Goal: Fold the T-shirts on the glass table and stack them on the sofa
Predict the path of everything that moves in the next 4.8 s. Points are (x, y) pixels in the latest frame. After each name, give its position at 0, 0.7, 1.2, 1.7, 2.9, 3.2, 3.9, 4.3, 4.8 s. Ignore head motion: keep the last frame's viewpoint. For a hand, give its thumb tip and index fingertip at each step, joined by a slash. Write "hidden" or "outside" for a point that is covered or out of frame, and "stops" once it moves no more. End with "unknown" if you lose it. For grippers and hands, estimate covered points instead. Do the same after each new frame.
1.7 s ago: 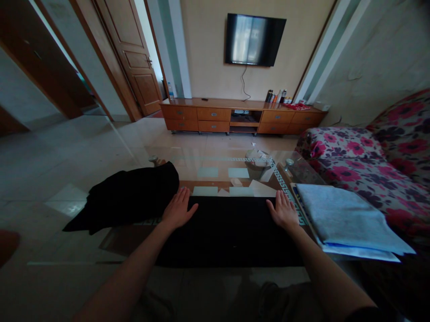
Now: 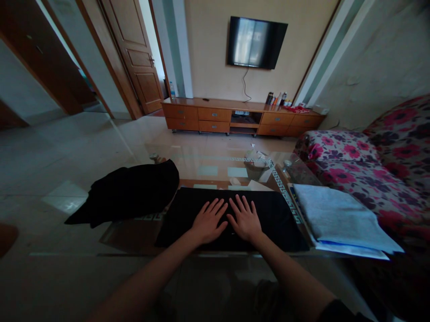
plain black T-shirt: (230, 217) (228, 218) (228, 218) (230, 217) (232, 206) stops
left hand: (227, 222)/(228, 205) (225, 206)/(225, 192) (195, 198)/(189, 185) (193, 197)/(190, 188) (193, 206)/(191, 191) (202, 212)/(204, 195) (220, 225)/(225, 209) (231, 233)/(234, 212) (216, 218)/(215, 203)
right hand: (228, 216)/(231, 200) (225, 207)/(229, 193) (263, 200)/(270, 190) (268, 201)/(276, 191) (275, 205)/(277, 197) (272, 206)/(274, 197) (245, 214)/(247, 199) (236, 218)/(236, 203) (234, 225)/(231, 210)

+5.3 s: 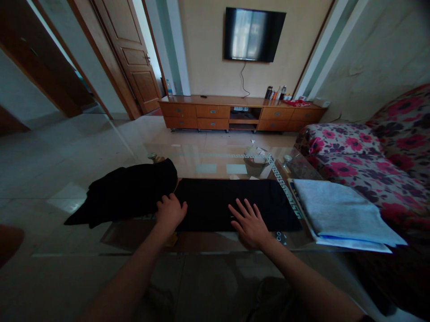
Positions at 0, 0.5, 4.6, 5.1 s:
left hand: (184, 202)/(173, 200) (186, 192)/(184, 188) (234, 220)/(230, 208) (248, 272)/(248, 253)

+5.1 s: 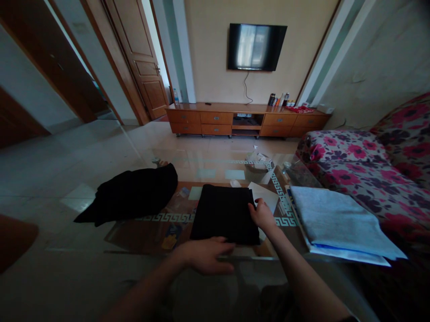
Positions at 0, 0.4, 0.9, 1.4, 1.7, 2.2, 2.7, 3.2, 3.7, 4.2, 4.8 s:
plain black T-shirt: (226, 213) (226, 215) (233, 200) (239, 209) (248, 225) (244, 233) (242, 196) (231, 211) (229, 222) (233, 223) (234, 236)
left hand: (234, 273)/(236, 256) (208, 206)/(201, 199) (211, 194)/(207, 186) (211, 190)/(213, 186) (213, 204)/(213, 198) (209, 219)/(199, 223) (203, 184)/(203, 172) (193, 236)/(199, 235) (215, 228)/(223, 218) (224, 238)/(235, 225) (225, 239)/(233, 221)
right hand: (251, 204)/(256, 202) (245, 201)/(247, 205) (255, 194)/(253, 187) (264, 203)/(260, 197) (268, 201)/(265, 196) (265, 205)/(260, 204) (274, 186)/(270, 182) (265, 229)/(254, 221) (252, 205)/(254, 207) (244, 204)/(243, 200) (246, 209)/(244, 209)

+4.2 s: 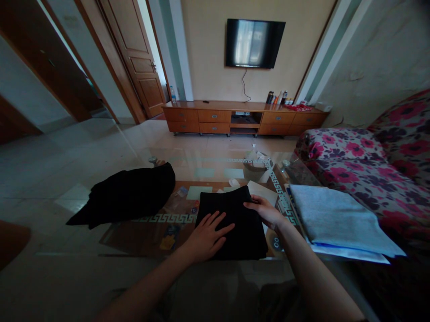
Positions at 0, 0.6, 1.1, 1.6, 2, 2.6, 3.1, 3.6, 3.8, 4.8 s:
plain black T-shirt: (233, 224) (234, 237) (234, 238) (234, 237) (233, 235) (233, 233) (235, 239) (231, 234) stops
left hand: (224, 239)/(235, 226) (224, 240)/(233, 222) (223, 238)/(230, 217) (221, 230)/(224, 210) (219, 223)/(221, 206) (212, 206)/(202, 196) (209, 203)/(205, 202) (207, 201)/(203, 197) (207, 200)/(204, 196) (218, 219)/(215, 201)
right hand: (244, 204)/(243, 200) (246, 209)/(244, 209) (247, 213)/(244, 209) (253, 201)/(257, 197) (250, 207)/(252, 209) (250, 200)/(249, 200) (252, 200)/(252, 200) (252, 197)/(249, 197) (252, 201)/(253, 195) (236, 215)/(242, 199)

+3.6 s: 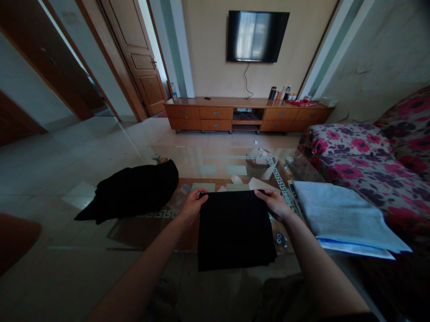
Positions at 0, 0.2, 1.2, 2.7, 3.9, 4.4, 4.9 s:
plain black T-shirt: (235, 229) (236, 229) (234, 228) (240, 244) (348, 194) (349, 206) (350, 223)
left hand: (211, 197)/(207, 193) (211, 196)/(207, 192) (222, 215)/(218, 197) (213, 240)/(218, 238) (215, 247)/(217, 245) (217, 245)/(218, 243) (200, 217)/(202, 214)
right hand: (255, 193)/(253, 193) (256, 197)/(256, 192) (240, 211)/(245, 196) (263, 206)/(265, 203) (359, 165)/(371, 161) unknown

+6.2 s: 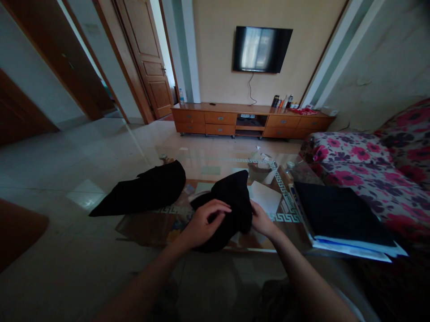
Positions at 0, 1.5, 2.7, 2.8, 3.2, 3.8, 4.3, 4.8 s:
black T-shirt with red 'Remain free' print: (227, 207) (228, 219) (239, 229) (241, 231) (241, 233) stops
left hand: (225, 215)/(233, 215) (215, 205)/(214, 189) (227, 208)/(231, 188) (227, 208)/(227, 194) (224, 197)/(226, 198) (241, 237)/(235, 223) (246, 260)/(243, 242) (220, 235)/(223, 237)
right hand: (240, 211)/(236, 204) (253, 196)/(251, 195) (246, 199)/(239, 194) (251, 194)/(246, 190) (257, 199)/(257, 177) (255, 203)/(253, 201) (256, 198)/(254, 200) (262, 205)/(259, 202)

